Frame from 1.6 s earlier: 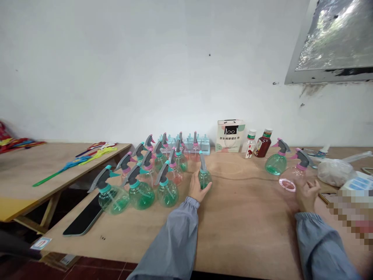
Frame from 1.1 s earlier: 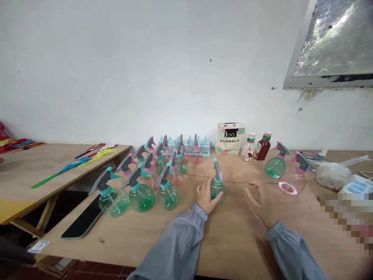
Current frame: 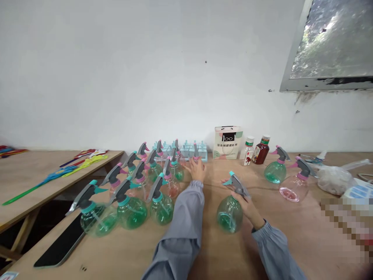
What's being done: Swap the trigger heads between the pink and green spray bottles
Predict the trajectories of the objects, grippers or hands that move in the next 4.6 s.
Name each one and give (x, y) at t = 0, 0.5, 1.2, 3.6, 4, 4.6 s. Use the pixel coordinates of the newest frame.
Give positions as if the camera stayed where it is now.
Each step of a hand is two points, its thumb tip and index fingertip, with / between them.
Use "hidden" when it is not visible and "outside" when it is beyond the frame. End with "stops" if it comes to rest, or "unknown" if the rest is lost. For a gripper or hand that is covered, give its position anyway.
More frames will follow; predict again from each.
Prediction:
green spray bottle with teal collar: (231, 207) (226, 220) (223, 226) (332, 212) (329, 212) (329, 212)
pink spray bottle with pink collar: (195, 162) (199, 182) (198, 185) (197, 184) (209, 188) (221, 200)
left hand: (203, 166)/(201, 158) (206, 189)/(206, 180) (204, 193)/(205, 183) (204, 193)/(204, 183) (215, 204)/(217, 189) (197, 209)/(204, 203)
right hand: (229, 191)/(223, 184) (229, 186)/(220, 185) (225, 194)/(217, 189) (328, 192)/(343, 187) unknown

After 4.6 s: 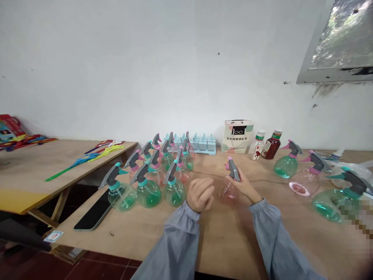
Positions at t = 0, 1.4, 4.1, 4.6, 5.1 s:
pink spray bottle with pink collar: (230, 187) (232, 199) (363, 235) stops
green spray bottle with teal collar: (174, 189) (203, 175) (205, 177) (216, 186) (227, 192)
left hand: (208, 193)/(215, 188) (208, 181)/(199, 170) (210, 184)/(203, 170) (213, 187)/(205, 170) (186, 171)/(170, 162)
right hand: (225, 177)/(226, 166) (233, 177)/(227, 172) unknown

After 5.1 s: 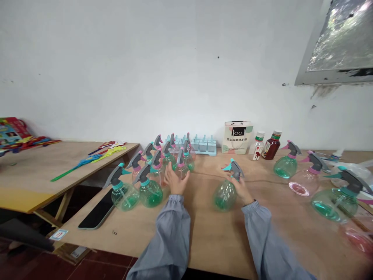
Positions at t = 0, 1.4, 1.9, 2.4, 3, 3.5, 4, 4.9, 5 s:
green spray bottle with teal collar: (227, 191) (227, 204) (233, 192) (253, 183) (271, 175) (268, 163) stops
pink spray bottle with pink collar: (182, 170) (195, 172) (196, 172) (195, 172) (195, 172) (197, 171) (212, 180) (230, 200) (231, 203)
green spray bottle with teal collar: (188, 159) (188, 159) (188, 159) (188, 159) (188, 159) (188, 159) (188, 159) (192, 170) (195, 174)
left hand: (187, 171)/(171, 163) (200, 178)/(191, 168) (200, 178)/(191, 168) (200, 178)/(191, 168) (200, 178)/(191, 168) (202, 179)/(193, 169) (216, 188)/(210, 174) (198, 173)/(187, 165) (201, 180)/(190, 170)
right hand: (225, 178)/(225, 169) (229, 181)/(225, 180) (236, 175)/(232, 175) unknown

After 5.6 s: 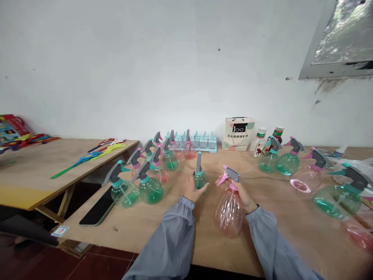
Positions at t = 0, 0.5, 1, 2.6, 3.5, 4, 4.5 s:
pink spray bottle with pink collar: (229, 208) (228, 205) (227, 205) (285, 170) stops
green spray bottle with teal collar: (199, 176) (200, 176) (200, 176) (201, 176) (232, 191) (230, 195) (229, 200)
pink spray bottle with pink collar: (189, 148) (189, 148) (189, 148) (189, 148) (189, 144) (189, 153) (193, 168)
left hand: (206, 183)/(196, 169) (207, 183)/(197, 169) (207, 183)/(197, 169) (208, 185)/(198, 171) (196, 147)/(194, 141) (196, 158)/(197, 153) (199, 178)/(198, 170)
right hand: (230, 179)/(222, 180) (231, 178)/(225, 180) (230, 179)/(223, 178) (285, 164)/(307, 160) (226, 178)/(228, 165) unknown

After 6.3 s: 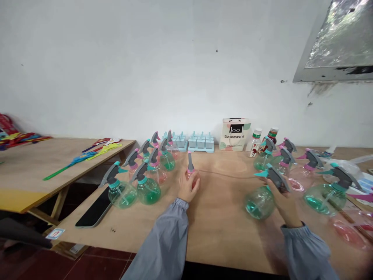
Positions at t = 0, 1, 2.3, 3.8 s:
green spray bottle with teal collar: (263, 198) (299, 189) stops
pink spray bottle with pink collar: (191, 173) (190, 173) (228, 195) (222, 201)
green spray bottle with teal collar: (147, 187) (147, 187) (153, 189) (197, 178)
left hand: (197, 180)/(197, 171) (197, 180)/(197, 171) (155, 182)/(131, 180) (202, 180)/(193, 170)
right hand: (267, 179)/(270, 175) (297, 176)/(307, 171) (223, 177)/(219, 168) (223, 178)/(220, 179)

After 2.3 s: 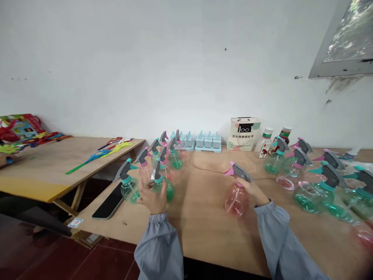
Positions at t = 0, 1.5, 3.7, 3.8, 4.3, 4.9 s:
pink spray bottle with pink collar: (237, 195) (231, 201) (342, 221) stops
green spray bottle with teal collar: (161, 187) (204, 177) (213, 182) (216, 184) (226, 190) (231, 199)
pink spray bottle with pink collar: (166, 168) (166, 168) (166, 168) (166, 168) (166, 168) (176, 168)
left hand: (164, 179)/(142, 176) (209, 180)/(200, 169) (211, 184)/(209, 173) (215, 187)/(213, 175) (177, 168)/(163, 163) (185, 171)/(173, 167)
right hand: (231, 177)/(227, 168) (231, 178)/(228, 179) (263, 199)/(262, 189) (240, 189)/(242, 176) (221, 181)/(219, 169) (235, 172)/(225, 175)

